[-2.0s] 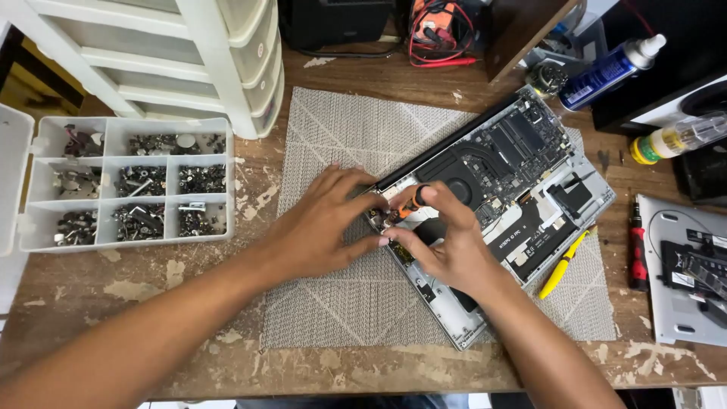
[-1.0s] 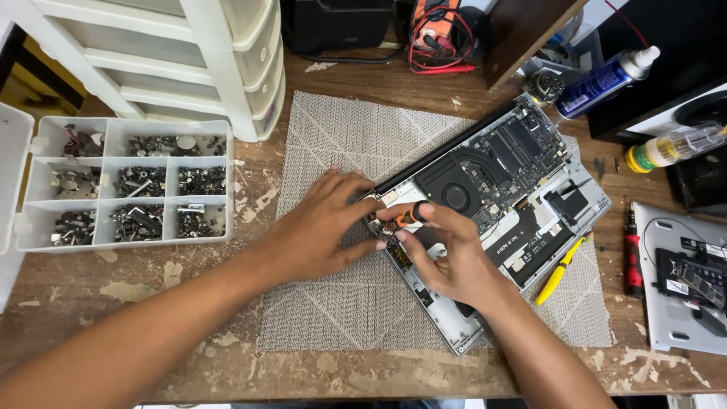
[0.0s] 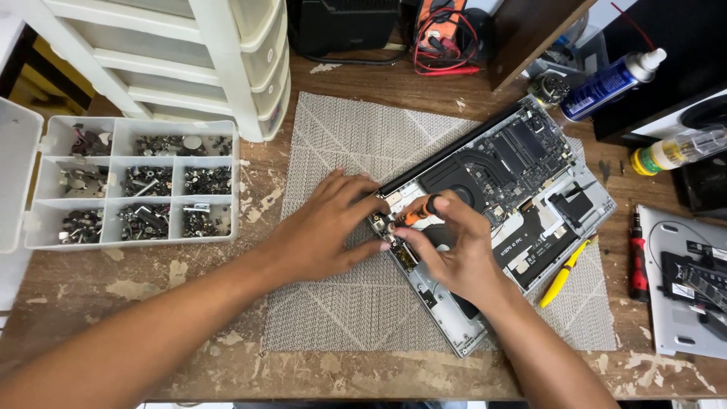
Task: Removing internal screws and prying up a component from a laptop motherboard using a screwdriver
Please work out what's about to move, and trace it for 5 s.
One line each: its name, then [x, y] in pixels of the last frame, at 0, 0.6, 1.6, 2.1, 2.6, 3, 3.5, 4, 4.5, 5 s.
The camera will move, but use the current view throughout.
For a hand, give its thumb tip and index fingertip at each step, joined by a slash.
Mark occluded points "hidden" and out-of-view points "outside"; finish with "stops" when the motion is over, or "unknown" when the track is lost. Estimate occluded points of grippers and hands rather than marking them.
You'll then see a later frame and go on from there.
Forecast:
left hand: [384, 248]/[387, 210] [383, 249]/[386, 199] [384, 249]/[388, 202] [384, 248]/[387, 182] [384, 248]/[385, 215] [382, 250]/[378, 224] [381, 248]/[383, 202] [383, 250]/[386, 201] [383, 250]/[387, 200] [381, 251]/[385, 219]
right hand: [407, 232]/[440, 201] [400, 233]/[440, 194] [412, 227]/[449, 188] [413, 225]/[456, 179] [413, 224]/[449, 176] [411, 221]/[452, 173] [418, 220]/[458, 174] [407, 230]/[444, 180] [410, 231]/[446, 187] [411, 230]/[448, 190]

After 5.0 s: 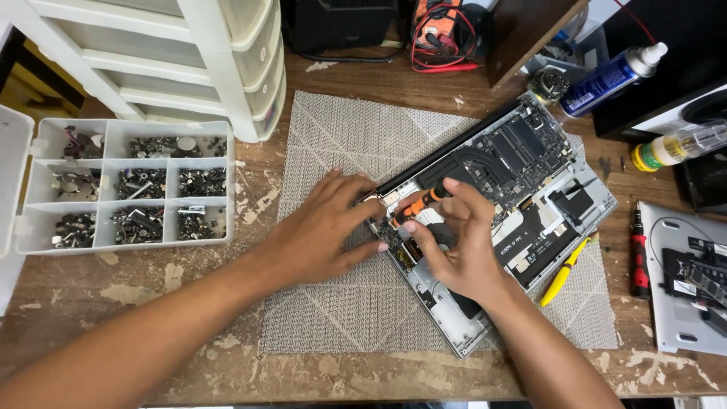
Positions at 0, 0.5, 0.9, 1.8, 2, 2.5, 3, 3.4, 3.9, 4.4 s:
orange and black screwdriver: [419, 203] [418, 207] [416, 209] [416, 209] [417, 208] [403, 206] [385, 233] [388, 223] [386, 229] [383, 233]
left hand: [379, 251]/[383, 219] [379, 249]/[378, 225] [381, 249]/[378, 218] [382, 250]/[379, 221] [381, 249]/[379, 220] [381, 235]/[401, 196] [390, 240]/[405, 220] [390, 235]/[405, 226] [392, 238]/[387, 225] [391, 239]/[382, 240]
right hand: [409, 229]/[446, 189] [419, 233]/[448, 194] [416, 231]/[443, 195] [410, 234]/[441, 190] [413, 226]/[447, 188] [403, 230]/[418, 182] [393, 240]/[394, 194] [393, 235]/[393, 201] [388, 248]/[382, 208] [379, 245]/[379, 219]

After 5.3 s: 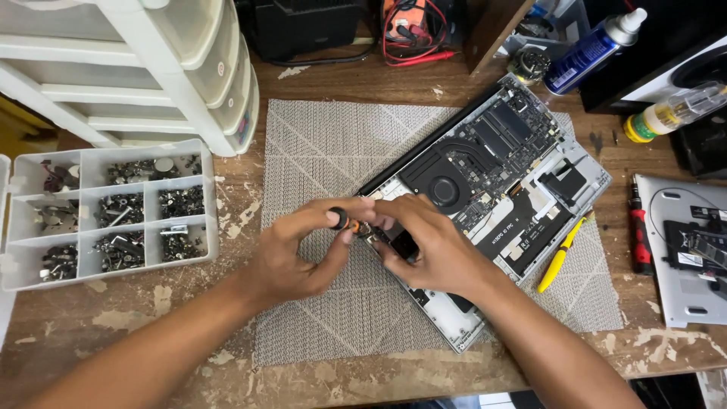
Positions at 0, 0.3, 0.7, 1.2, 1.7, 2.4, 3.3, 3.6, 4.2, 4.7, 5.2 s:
orange and black screwdriver: [350, 224] [346, 224] [336, 215] [310, 181] [309, 181] [311, 184] [328, 202] [329, 203] [331, 202] [341, 220] [377, 215]
left hand: [355, 231]/[349, 217] [356, 237]/[341, 221] [352, 220]/[324, 207] [310, 173]/[266, 154] [309, 172]/[268, 154] [314, 175]/[269, 156] [334, 203]/[290, 174] [335, 204]/[291, 175] [336, 203]/[294, 176] [355, 230]/[318, 200] [371, 249]/[343, 178]
right hand: [379, 247]/[365, 213] [390, 237]/[371, 207] [389, 235]/[369, 204] [382, 237]/[372, 213] [383, 226]/[378, 226] [405, 210]/[400, 206] [415, 210]/[408, 208] [413, 210]/[407, 206] [404, 205]/[399, 205] [369, 248]/[359, 236] [386, 246]/[380, 215]

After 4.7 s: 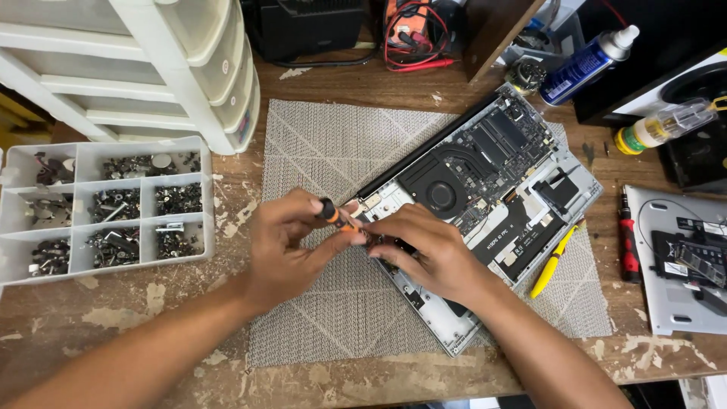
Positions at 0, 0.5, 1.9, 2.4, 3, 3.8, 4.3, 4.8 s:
orange and black screwdriver: [343, 223] [378, 218] [422, 254] [421, 234] [418, 239] stops
left hand: [356, 233]/[321, 202] [372, 252]/[348, 181] [365, 244]/[364, 240] [359, 224]/[356, 203] [349, 231]/[360, 206] [351, 262]/[377, 257] stops
right hand: [369, 251]/[360, 239] [385, 249]/[381, 218] [410, 277]/[427, 243] [403, 256]/[436, 223] [404, 256]/[435, 221] [397, 267]/[424, 230] [403, 258]/[437, 216] [406, 255]/[442, 220]

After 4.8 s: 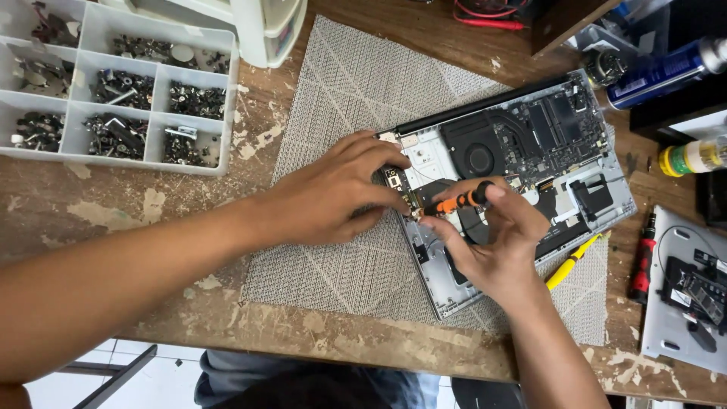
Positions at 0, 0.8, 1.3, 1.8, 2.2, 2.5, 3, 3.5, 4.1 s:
right hand: [434, 221]/[495, 188] [441, 220]/[494, 192] [437, 222]/[485, 193] [441, 221]/[487, 183] [443, 223]/[488, 180] [430, 234]/[474, 200] [439, 224]/[482, 184] [442, 225]/[485, 186] [433, 221]/[477, 180]

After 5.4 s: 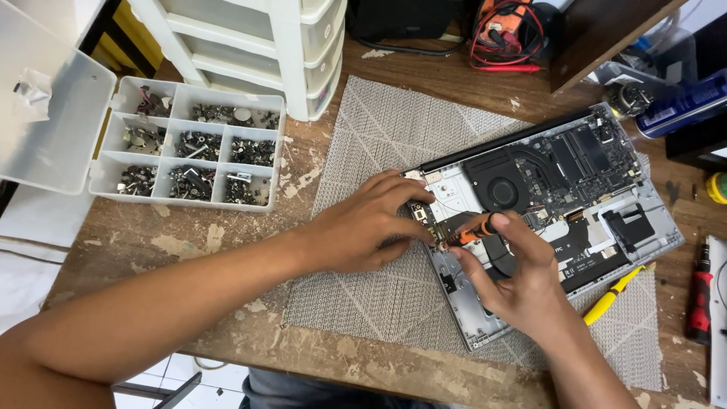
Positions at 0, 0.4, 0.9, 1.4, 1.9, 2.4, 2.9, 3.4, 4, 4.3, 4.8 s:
right hand: [458, 253]/[498, 216] [459, 251]/[496, 217] [455, 252]/[495, 215] [446, 264]/[492, 225] [448, 265]/[496, 225] [447, 266]/[493, 226] [450, 259]/[495, 228] [452, 262]/[495, 222] [459, 256]/[490, 224] stops

